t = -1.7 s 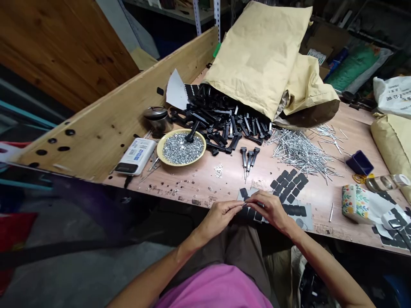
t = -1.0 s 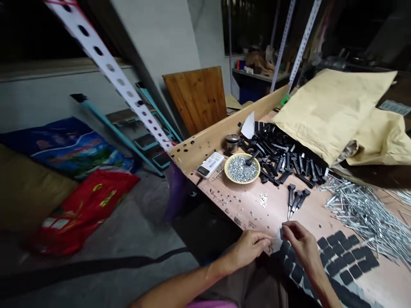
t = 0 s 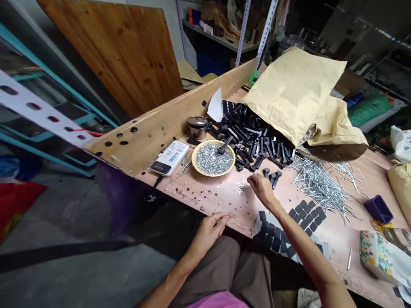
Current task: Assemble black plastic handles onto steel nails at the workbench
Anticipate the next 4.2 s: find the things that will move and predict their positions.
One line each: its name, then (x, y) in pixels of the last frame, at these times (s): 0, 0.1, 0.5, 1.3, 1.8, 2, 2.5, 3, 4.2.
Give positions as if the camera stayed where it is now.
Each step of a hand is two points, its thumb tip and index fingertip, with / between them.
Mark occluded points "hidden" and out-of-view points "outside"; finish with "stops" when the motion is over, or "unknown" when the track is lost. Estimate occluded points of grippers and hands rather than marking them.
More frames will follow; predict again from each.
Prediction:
black plastic handle with steel nail: hidden hidden hidden hidden (266, 223) (270, 226) (281, 237) (251, 242) (338, 238)
left hand: (231, 217)/(233, 218) (233, 213)/(235, 213) (220, 200)/(221, 200) (258, 213)/(257, 209) (277, 222)/(273, 215) (282, 229)/(277, 223) (286, 240)/(286, 244) (289, 241)/(290, 241) unknown
right hand: (247, 180)/(244, 182) (248, 192)/(245, 193) (245, 189)/(243, 191) (260, 203)/(263, 202) (281, 219)/(280, 219) (286, 226)/(281, 224) (293, 241)/(285, 237) (295, 232)/(287, 243) (315, 219)/(310, 222)

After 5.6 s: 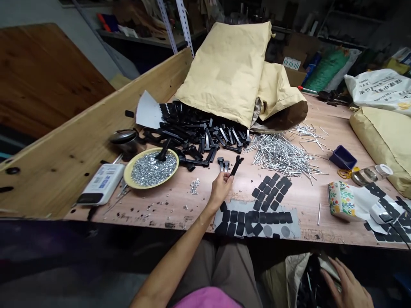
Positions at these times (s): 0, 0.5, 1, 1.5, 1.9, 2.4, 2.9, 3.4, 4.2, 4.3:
black plastic handle with steel nail: (236, 167) (171, 184) (165, 220) (180, 219) (186, 220) hidden hidden hidden hidden hidden
left hand: (231, 177)/(231, 175) (173, 182)/(189, 183) (174, 203)/(180, 199) (191, 199)/(191, 194) (195, 194)/(191, 196) (203, 194)/(211, 189) (215, 201)/(220, 193) (220, 211)/(229, 210) (231, 214)/(236, 215) (235, 217)/(239, 218)
right hand: (318, 264)/(320, 251) (219, 182)/(216, 183) (201, 179)/(200, 182) (207, 177)/(205, 180) (209, 179)/(206, 181) (209, 186)/(215, 182) (220, 199)/(214, 196) (224, 206)/(220, 206) (238, 211)/(237, 211) (241, 214)/(241, 215)

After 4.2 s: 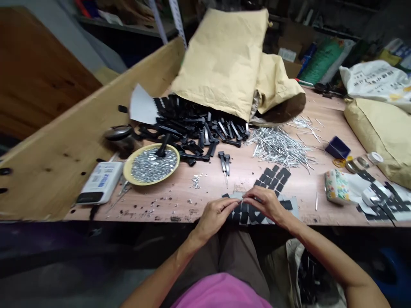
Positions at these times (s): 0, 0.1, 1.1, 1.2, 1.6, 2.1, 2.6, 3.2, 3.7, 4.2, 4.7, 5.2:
black plastic handle with steel nail: hidden hidden (255, 219) (257, 217) (310, 201) (304, 193) (295, 201) (297, 202) hidden hidden hidden hidden
black plastic handle with steel nail: (227, 163) (227, 163) (227, 163) (227, 163) (227, 163) (227, 163) (227, 163) (227, 163) (240, 171) (229, 199) (180, 215) hidden
left hand: (236, 201)/(240, 202) (240, 204)/(243, 205) (262, 199)/(259, 192) (263, 198)/(260, 192) (261, 196)/(255, 187) (235, 174)/(228, 167) (225, 173)/(223, 168) (229, 175)/(225, 175) (235, 184)/(234, 184) (219, 194)/(218, 193) (186, 184)/(191, 183) (199, 182)/(208, 178)
right hand: (243, 199)/(241, 199) (246, 201)/(245, 202) (261, 207)/(254, 204) (259, 206)/(252, 205) (290, 182)/(287, 183) (282, 186)/(280, 192) (273, 194)/(273, 198) (272, 194)/(273, 198) (328, 243)/(324, 237) (234, 207)/(226, 197) (207, 171)/(205, 174) (201, 175)/(208, 172)

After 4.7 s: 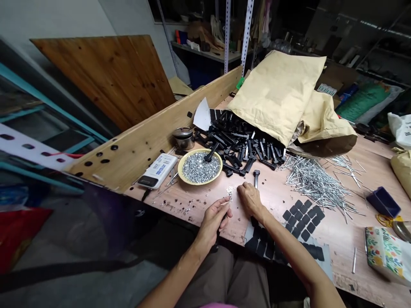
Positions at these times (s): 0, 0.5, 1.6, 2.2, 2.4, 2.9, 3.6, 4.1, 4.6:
left hand: (232, 203)/(230, 200) (244, 205)/(246, 201) (276, 235)/(275, 232) (276, 242)/(279, 237) (275, 244)/(280, 236) (283, 246)/(286, 244) (292, 242)/(289, 238) (290, 245)/(294, 244) (293, 247)/(295, 246)
right hand: (241, 190)/(238, 192) (245, 197)/(250, 195) (278, 230)/(271, 230) (282, 236)/(276, 236) (283, 238)/(275, 236) (292, 246)/(282, 241) (297, 237)/(290, 237) (300, 244)/(293, 241) (303, 248)/(294, 244)

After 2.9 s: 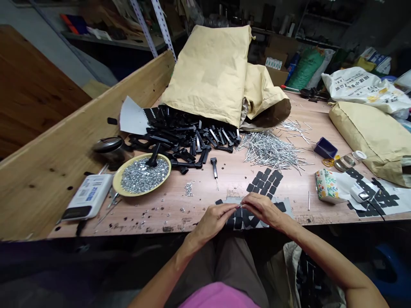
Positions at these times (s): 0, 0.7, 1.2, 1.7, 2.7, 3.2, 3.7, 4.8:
left hand: (237, 211)/(241, 208) (245, 205)/(248, 203) (246, 207)/(252, 205) (247, 208)/(252, 207) (253, 203)/(255, 202) (256, 207)/(258, 208) (258, 209)/(261, 208) (252, 210)/(255, 208)
right hand: (243, 207)/(239, 208) (249, 199)/(245, 202) (251, 203)/(249, 204) (253, 205)/(250, 205) (256, 200)/(250, 202) (259, 204)/(254, 206) (262, 206)/(258, 207) (260, 207)/(258, 211)

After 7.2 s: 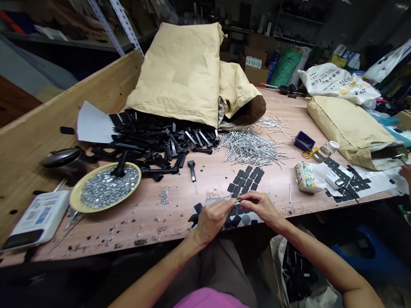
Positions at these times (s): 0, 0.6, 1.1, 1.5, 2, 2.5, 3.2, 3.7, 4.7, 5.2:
black plastic handle with steel nail: (195, 220) hidden hidden hidden (191, 222) (189, 244) (169, 246) (175, 243) (173, 234) (171, 229)
left hand: (231, 207)/(238, 202) (238, 205)/(240, 211) (240, 205)/(241, 212) (240, 206)/(242, 215) (233, 206)/(238, 206) (228, 207)/(232, 210) (196, 198)/(204, 201) (203, 198)/(209, 200) (216, 212)/(225, 209) (214, 210)/(222, 205)
right hand: (239, 202)/(236, 201) (240, 202)/(238, 205) (243, 203)/(240, 203) (243, 205)/(238, 204) (239, 200)/(236, 202) (235, 197)/(233, 201) (221, 190)/(219, 192) (219, 192)/(219, 196) (220, 208)/(220, 210) (221, 203)/(221, 207)

